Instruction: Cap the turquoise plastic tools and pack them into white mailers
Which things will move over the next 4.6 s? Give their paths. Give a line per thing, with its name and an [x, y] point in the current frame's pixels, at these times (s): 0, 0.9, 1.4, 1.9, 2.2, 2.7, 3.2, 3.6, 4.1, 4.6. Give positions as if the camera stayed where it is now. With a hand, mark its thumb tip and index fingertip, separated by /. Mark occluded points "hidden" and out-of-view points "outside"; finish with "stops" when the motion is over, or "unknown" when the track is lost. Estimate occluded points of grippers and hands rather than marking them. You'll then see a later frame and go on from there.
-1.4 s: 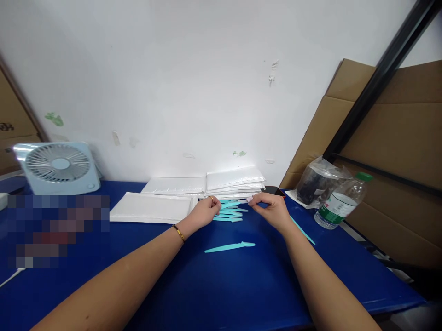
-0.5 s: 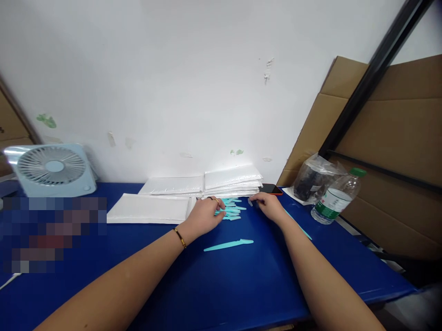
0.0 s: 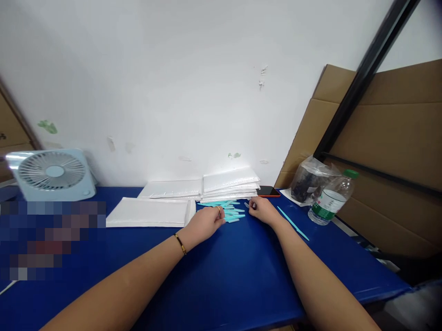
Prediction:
white padded mailer: [149, 213] [149, 213] [149, 213] [149, 213] [149, 213] [149, 213] [149, 213] [149, 213] [161, 216] [192, 220]
bunch of turquoise plastic tools: [229, 212] [229, 212] [228, 210] [236, 225] [243, 237] [248, 237] [245, 241] [290, 311] [267, 245] [267, 214]
left hand: [224, 222]/[223, 222] [220, 211]/[221, 212] [225, 221]/[223, 205] [230, 228]/[230, 222] [238, 245]/[236, 237] [258, 232]/[253, 232] [262, 257]/[251, 258] outside [143, 239]/[180, 204] [189, 235]/[203, 213]
right hand: [251, 209]/[251, 209] [240, 212]/[237, 212] [229, 223]/[231, 198] [242, 232]/[234, 222] [254, 247]/[247, 238] [230, 221]/[238, 222] [233, 244]/[231, 216] [278, 315]/[273, 326] [249, 234]/[245, 234] [261, 195]/[255, 207]

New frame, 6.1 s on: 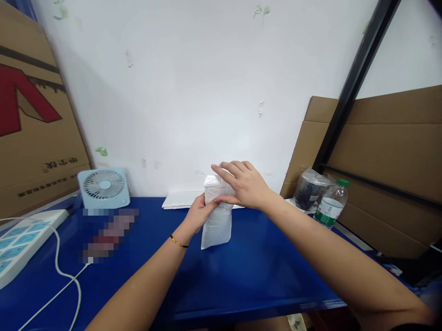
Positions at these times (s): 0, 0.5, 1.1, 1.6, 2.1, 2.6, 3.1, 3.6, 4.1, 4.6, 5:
white padded mailer: [218, 213] [233, 178] [238, 184] stops
white padded mailer: [183, 199] [183, 199] [187, 199] [197, 207] [213, 194] [195, 194] [203, 183] [203, 215] [199, 216] stops
bunch of turquoise plastic tools: hidden hidden hidden hidden [241, 224] [245, 219] [237, 228] [233, 231] [229, 246] stops
turquoise plastic tool: hidden hidden hidden hidden hidden hidden hidden hidden [223, 232] [225, 230] [230, 225]
left hand: [221, 199]/[222, 195] [191, 199]/[189, 198] [190, 204]/[190, 204] [183, 194]/[184, 193] [221, 189]/[213, 182] [201, 187]/[191, 181] [216, 179]/[206, 170] [217, 219]/[215, 204] [212, 214]/[212, 208] [223, 221]/[222, 223] [220, 224]/[219, 227]
right hand: [218, 202]/[216, 179] [249, 163]/[251, 172] [209, 200]/[206, 197] [233, 207]/[225, 201] [238, 212]/[234, 215] [257, 205]/[256, 215] [248, 212]/[249, 219] [242, 233]/[235, 220] [237, 233]/[230, 225] [241, 230]/[240, 229] [244, 225]/[244, 225]

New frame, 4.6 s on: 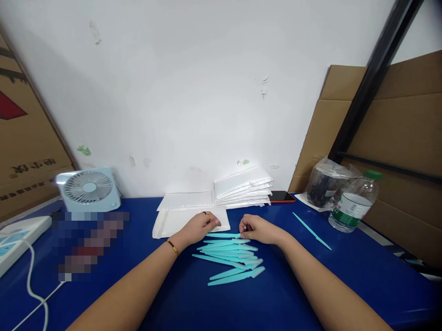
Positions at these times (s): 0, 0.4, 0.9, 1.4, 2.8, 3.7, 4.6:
white padded mailer: [189, 222] [189, 222] [189, 222] [189, 222] [189, 222] [181, 219] [180, 219]
turquoise plastic tool: [224, 235] [228, 230] [230, 227] [230, 227] [230, 227] hidden hidden
turquoise plastic tool: [224, 242] [224, 242] [229, 240] [226, 231] hidden hidden hidden
left hand: [220, 226]/[219, 228] [218, 229]/[217, 232] [226, 243]/[223, 239] [222, 231]/[219, 229] [221, 226]/[220, 226] [197, 216]/[201, 212] [228, 233]/[227, 234]
right hand: [242, 236]/[242, 234] [246, 229]/[246, 228] [239, 242]/[241, 240] [253, 228]/[253, 228] [252, 226]/[251, 224] [250, 241]/[249, 239] [244, 234]/[246, 234]

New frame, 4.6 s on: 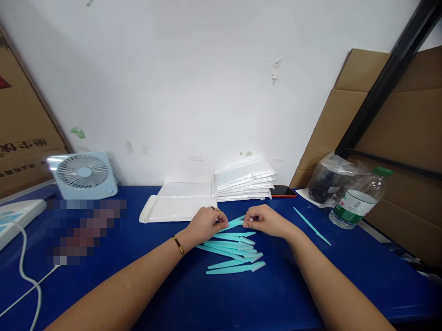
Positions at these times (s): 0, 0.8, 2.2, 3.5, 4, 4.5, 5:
left hand: [228, 225]/[227, 226] [229, 239]/[225, 236] [224, 226]/[221, 228] [228, 233]/[223, 230] [228, 249]/[224, 244] [226, 256]/[221, 244] [234, 238]/[226, 232]
right hand: [244, 226]/[246, 226] [248, 245]/[252, 242] [248, 232]/[252, 231] [252, 238]/[257, 239] [253, 255]/[251, 248] [254, 229]/[253, 230] [254, 227]/[254, 227]

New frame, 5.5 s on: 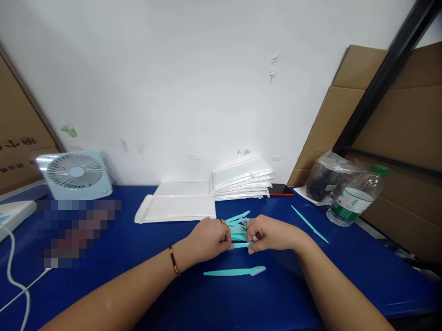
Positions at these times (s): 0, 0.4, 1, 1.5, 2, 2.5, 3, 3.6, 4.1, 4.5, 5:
bunch of turquoise plastic tools: [236, 229] [236, 229] [236, 229] [236, 242] [235, 245] stops
turquoise plastic tool: [234, 272] [234, 272] [238, 242] hidden hidden hidden hidden hidden hidden hidden hidden
turquoise plastic tool: hidden hidden hidden [234, 217] [234, 217] [231, 216] [228, 205] [231, 207] [239, 205] stops
left hand: [233, 247]/[229, 246] [237, 259]/[230, 241] [233, 247]/[226, 242] [246, 266]/[247, 239] [232, 231]/[232, 220] [217, 217]/[218, 222] [216, 210]/[217, 214] [218, 212]/[219, 214] [223, 224]/[222, 224] [217, 222]/[217, 225] [218, 221]/[217, 223]
right hand: [251, 253]/[252, 248] [253, 223]/[253, 221] [256, 231]/[254, 230] [259, 212]/[253, 212] [254, 225]/[249, 225] [249, 224]/[245, 225] [256, 197]/[253, 197] [248, 199]/[248, 205] [258, 207]/[258, 207] [258, 223]/[258, 220] [254, 218]/[252, 220]

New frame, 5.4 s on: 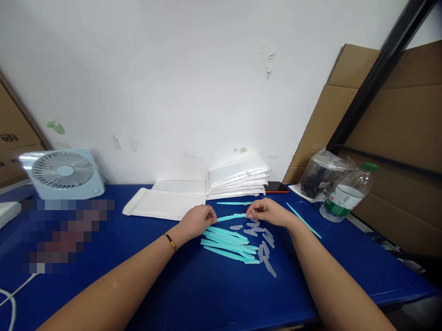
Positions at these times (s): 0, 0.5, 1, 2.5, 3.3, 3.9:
turquoise plastic tool: [230, 217] [237, 205] stops
turquoise plastic tool: hidden [229, 233] [229, 218] [239, 207] stops
turquoise plastic tool: hidden hidden hidden [232, 237] [232, 219] [233, 220]
left hand: [214, 220]/[214, 222] [222, 227]/[222, 224] [219, 218]/[217, 221] [225, 235]/[222, 233] [220, 215]/[217, 220] [223, 216]/[220, 220]
right hand: [250, 216]/[248, 218] [254, 212]/[254, 211] [251, 217]/[252, 216] [255, 216]/[254, 214] [253, 222]/[253, 221] [247, 224]/[248, 223]

